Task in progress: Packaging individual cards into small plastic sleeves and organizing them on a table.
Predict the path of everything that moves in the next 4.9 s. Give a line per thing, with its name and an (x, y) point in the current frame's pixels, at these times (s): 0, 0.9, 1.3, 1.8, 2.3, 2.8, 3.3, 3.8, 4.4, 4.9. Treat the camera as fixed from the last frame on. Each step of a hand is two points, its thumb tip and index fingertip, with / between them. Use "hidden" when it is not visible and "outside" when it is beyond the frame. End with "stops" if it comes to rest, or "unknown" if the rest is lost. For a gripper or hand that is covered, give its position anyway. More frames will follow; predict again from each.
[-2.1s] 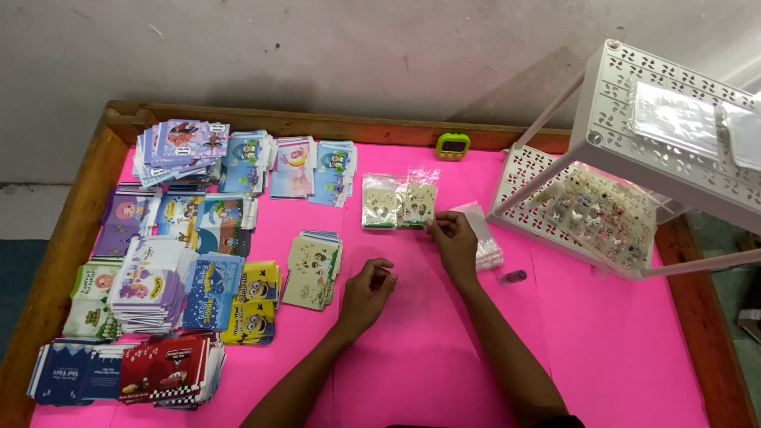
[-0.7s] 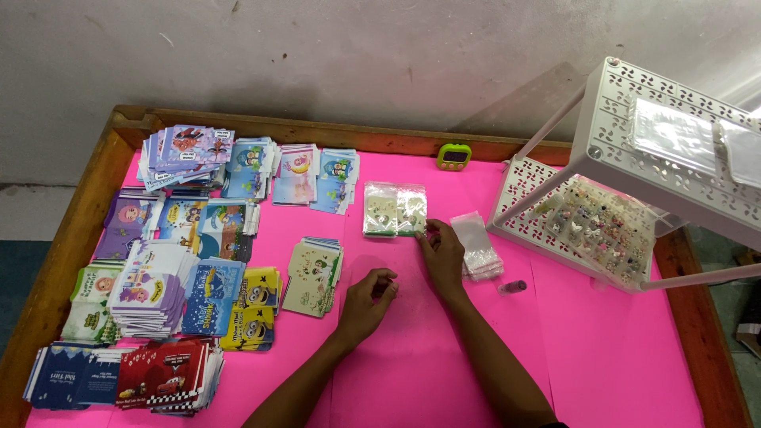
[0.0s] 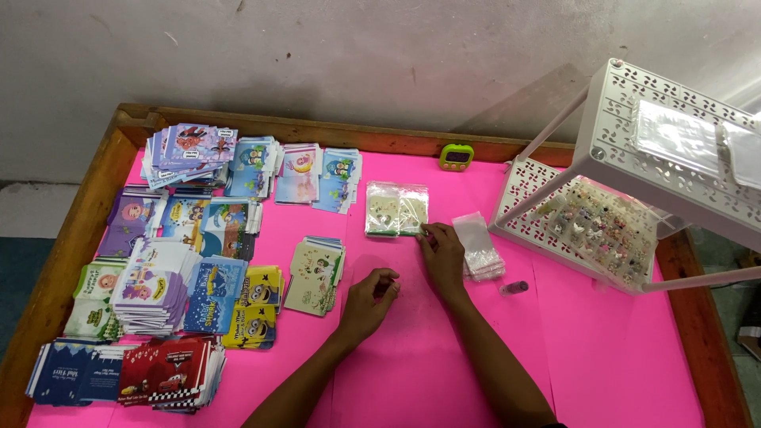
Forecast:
green card with white back: (313, 278) (313, 278) (310, 270) (311, 275) (401, 303) (398, 298) (396, 292) stops
small purple glue stick: (515, 288) (515, 288) (515, 288) (515, 288) (515, 288) (494, 291) (442, 316) (424, 338) (425, 335) (423, 290)
left hand: (395, 284)/(397, 277) (343, 277)/(324, 262) (329, 269)/(324, 275) (341, 271)/(331, 277) (406, 280)/(403, 274) (403, 307)/(404, 289) (397, 311)/(404, 297) (400, 310)/(406, 299) stops
right hand: (419, 236)/(423, 228) (417, 306)/(414, 299) (415, 306)/(413, 297) (414, 306)/(413, 297) (507, 288)/(536, 279) (478, 293)/(497, 286) (430, 315)/(437, 304) (412, 337)/(416, 329) (412, 336)/(419, 325) (413, 288)/(419, 283)

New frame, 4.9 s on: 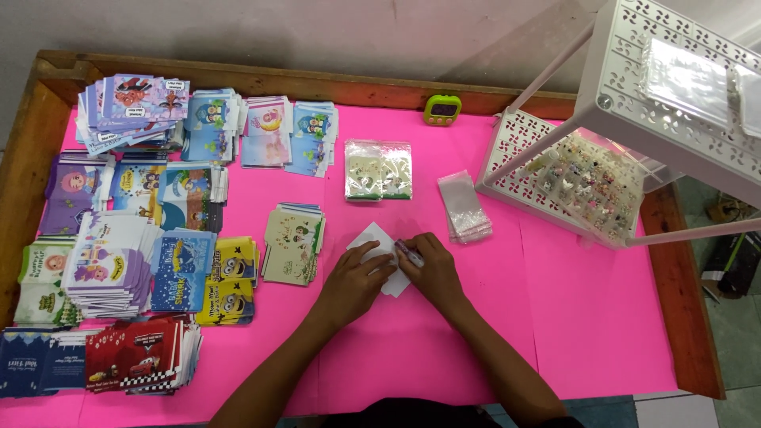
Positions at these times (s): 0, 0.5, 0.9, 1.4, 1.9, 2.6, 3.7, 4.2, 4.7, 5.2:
small purple glue stick: (410, 254) (407, 250) (424, 284) (431, 277) (422, 281) (415, 256) (433, 276) (422, 277) (415, 260) (415, 262)
right hand: (400, 252)/(406, 247) (396, 249)/(403, 243) (415, 283)/(420, 279) (418, 277)/(427, 273) (409, 281)/(417, 276) (403, 256)/(413, 251) (420, 277)/(430, 271) (409, 279)/(418, 271) (406, 262)/(415, 256) (405, 265)/(413, 260)

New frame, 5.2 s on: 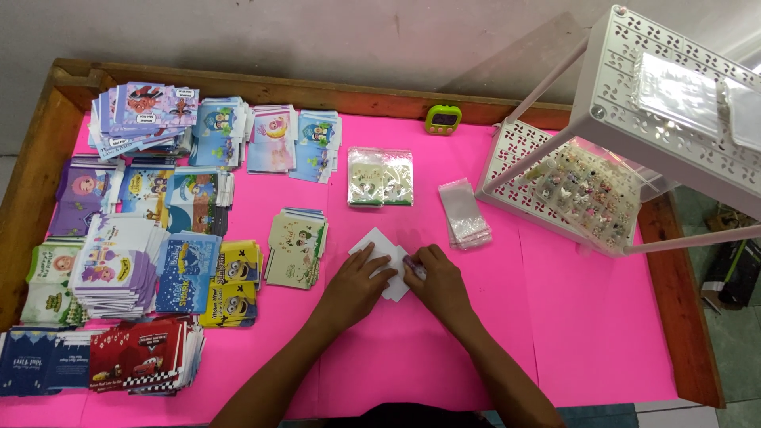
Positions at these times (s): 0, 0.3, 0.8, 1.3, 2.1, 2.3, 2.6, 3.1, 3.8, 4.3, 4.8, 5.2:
small purple glue stick: (415, 267) (408, 259) (423, 281) (422, 288) (410, 260) (407, 257) (412, 262) (423, 277) (426, 284) (421, 275) (416, 264) (418, 269)
right hand: (405, 270)/(413, 265) (401, 261)/(408, 257) (415, 280)/(422, 277) (411, 288)/(420, 283) (402, 259)/(409, 255) (398, 256)/(406, 252) (403, 262)/(411, 258) (413, 278)/(422, 273) (419, 284)/(425, 280) (408, 274)/(417, 270) (406, 263)/(414, 259) (406, 268)/(414, 264)

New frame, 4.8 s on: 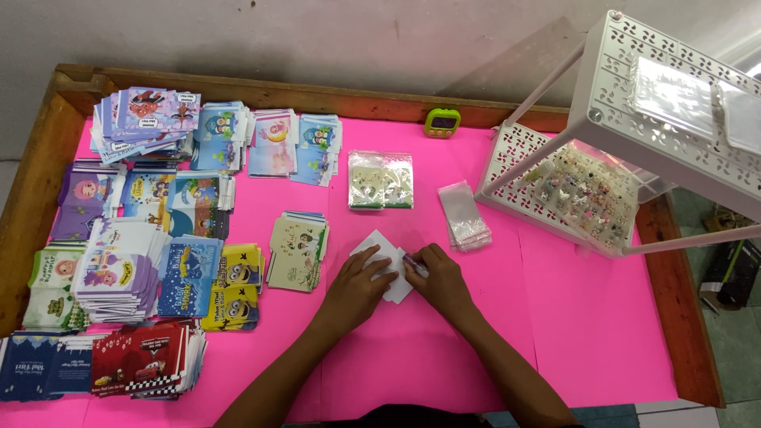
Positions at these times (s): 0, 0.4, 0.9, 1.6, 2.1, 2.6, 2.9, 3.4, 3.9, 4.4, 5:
small purple glue stick: (416, 266) (418, 271) (412, 307) (421, 279) (413, 265) (421, 279) (407, 310) (407, 310) (410, 265) (407, 258) (411, 310)
left hand: (385, 285)/(395, 276) (386, 285)/(394, 276) (386, 284)/(395, 275) (389, 283)/(393, 260) (382, 279)/(392, 255) (384, 278)/(389, 249) (380, 276)/(386, 262) stops
right hand: (406, 266)/(414, 261) (407, 271)/(415, 266) (401, 311)/(408, 303) (410, 278)/(419, 274) (404, 265)/(412, 260) (410, 281)/(422, 276) (397, 311)/(405, 306) (397, 312)/(404, 304) (403, 267)/(412, 262) (397, 259)/(406, 256) (400, 314)/(409, 307)

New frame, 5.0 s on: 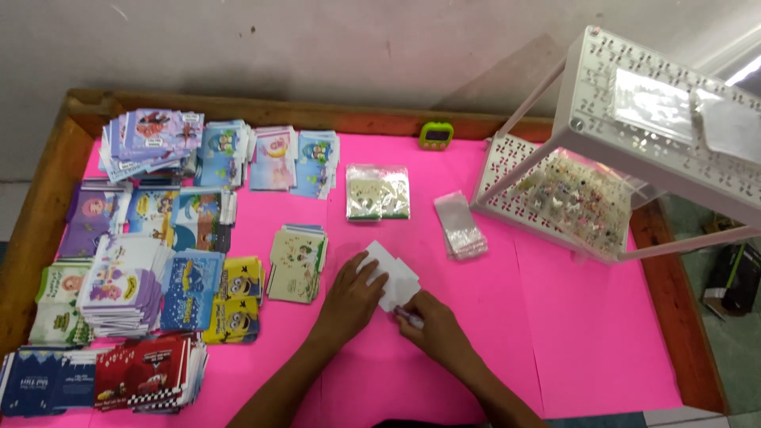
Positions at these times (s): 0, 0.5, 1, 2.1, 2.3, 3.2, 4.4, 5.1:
small purple glue stick: (410, 317) (415, 303) (411, 275) (436, 296) (483, 278) (498, 264) stops
left hand: (380, 290)/(384, 274) (380, 288)/(384, 274) (381, 289)/(386, 274) (380, 292)/(396, 269) (388, 292)/(399, 275) (391, 298)/(395, 282) (389, 304)/(398, 300) (390, 303)/(400, 299)
right hand: (400, 322)/(408, 315) (404, 303)/(415, 305) (402, 279)/(411, 273) (426, 300)/(429, 279) (472, 278)/(481, 264) (414, 298)/(418, 285) stops

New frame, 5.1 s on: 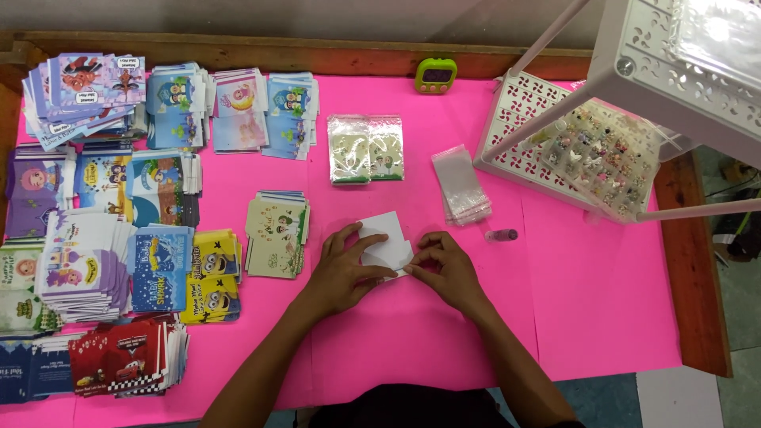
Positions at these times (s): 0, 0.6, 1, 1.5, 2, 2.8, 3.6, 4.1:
right hand: (408, 269)/(413, 264) (408, 273)/(409, 267) (409, 272)/(411, 268) (410, 268)/(414, 265) (413, 265)/(415, 254) (410, 270)/(415, 255) (421, 269)/(423, 254) (385, 289)/(395, 304)

